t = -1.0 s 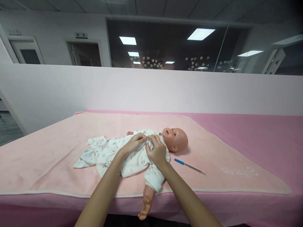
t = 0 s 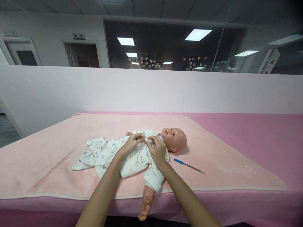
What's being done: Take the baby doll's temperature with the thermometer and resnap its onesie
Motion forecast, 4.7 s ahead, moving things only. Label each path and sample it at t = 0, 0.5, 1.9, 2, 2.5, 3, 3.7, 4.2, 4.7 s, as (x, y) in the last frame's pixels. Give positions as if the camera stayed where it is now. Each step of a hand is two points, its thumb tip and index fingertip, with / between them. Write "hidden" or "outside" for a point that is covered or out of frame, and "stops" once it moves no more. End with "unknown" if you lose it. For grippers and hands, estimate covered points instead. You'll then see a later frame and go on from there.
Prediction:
left hand: (146, 140)/(148, 140) (134, 144)/(138, 141) (138, 148)/(139, 144) stops
right hand: (147, 141)/(148, 140) (150, 142)/(146, 139) (141, 144)/(138, 144) (141, 143)/(138, 144) stops

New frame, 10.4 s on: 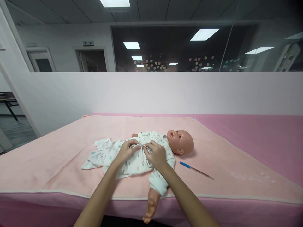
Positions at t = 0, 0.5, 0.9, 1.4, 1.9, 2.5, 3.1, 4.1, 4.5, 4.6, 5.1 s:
thermometer with blue tip: (196, 170) (196, 170) (196, 170) (196, 170) (196, 170) (196, 170) (198, 156) (165, 130) (168, 129) (175, 117) (162, 135)
left hand: (141, 146)/(142, 147) (141, 146)/(142, 146) (139, 148)/(141, 148) (131, 139)/(129, 145) (143, 147)/(144, 146) (139, 145)/(141, 147) (144, 148)/(138, 154) (134, 143)/(132, 152) (133, 142)/(129, 152) (133, 141)/(130, 150) (137, 144)/(137, 145)
right hand: (145, 147)/(143, 147) (146, 146)/(145, 146) (149, 146)/(147, 145) (148, 144)/(146, 144) (149, 143)/(148, 144) (201, 171)/(203, 168) (207, 147)/(210, 159) (176, 118)/(188, 129) (178, 117)/(187, 126) (178, 116)/(188, 125) (171, 116)/(181, 128)

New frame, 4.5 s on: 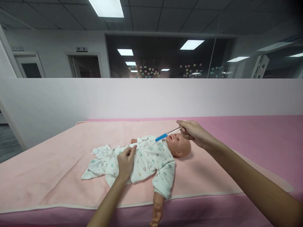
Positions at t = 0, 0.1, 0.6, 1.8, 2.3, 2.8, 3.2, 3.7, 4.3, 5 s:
thermometer with blue tip: (169, 133) (175, 122) (165, 139) (169, 139) (194, 168) stops
left hand: (136, 147)/(132, 158) (135, 147)/(133, 156) (139, 149)/(139, 150) (137, 150)/(138, 150) (149, 140)/(152, 139) (163, 146)/(164, 146) (160, 143)/(162, 142) (161, 144)/(159, 142) (151, 150)/(153, 146) (153, 150)/(153, 150)
right hand: (177, 122)/(186, 130) (178, 121)/(187, 129) (171, 122)/(181, 132) (175, 129)/(184, 140) (199, 157)/(205, 170) (199, 158)/(197, 161) (163, 147)/(158, 140) (165, 145)/(165, 137) (166, 144)/(163, 143) (164, 146)/(162, 142)

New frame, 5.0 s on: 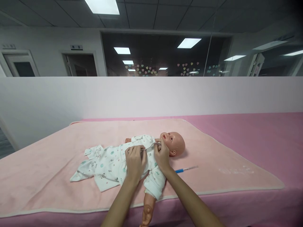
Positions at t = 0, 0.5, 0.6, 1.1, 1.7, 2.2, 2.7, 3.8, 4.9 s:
left hand: (144, 150)/(145, 150) (144, 150)/(144, 146) (144, 151)/(145, 146) (145, 151)/(145, 147) (144, 150)/(145, 146) (143, 150)/(143, 146) (135, 157)/(135, 153) stops
right hand: (157, 145)/(154, 142) (148, 149)/(145, 148) (148, 149)/(146, 149) (149, 149)/(145, 149) (149, 149)/(145, 150) (150, 149)/(146, 149) stops

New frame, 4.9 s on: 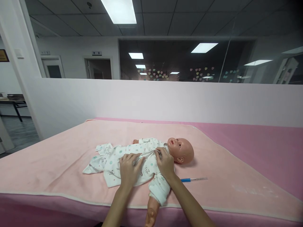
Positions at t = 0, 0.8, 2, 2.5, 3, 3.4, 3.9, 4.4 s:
thermometer with blue tip: (194, 180) (194, 180) (194, 180) (194, 180) (194, 180) (193, 174) (160, 140) hidden
left hand: (143, 158)/(142, 156) (140, 158)/(142, 158) (145, 175)/(141, 159) unknown
right hand: (157, 151)/(155, 152) (157, 152)/(155, 152) (157, 151)/(155, 151) (158, 151)/(155, 151) (185, 166)/(181, 162) (202, 178)/(199, 180) (169, 143)/(165, 147) (157, 138)/(155, 138)

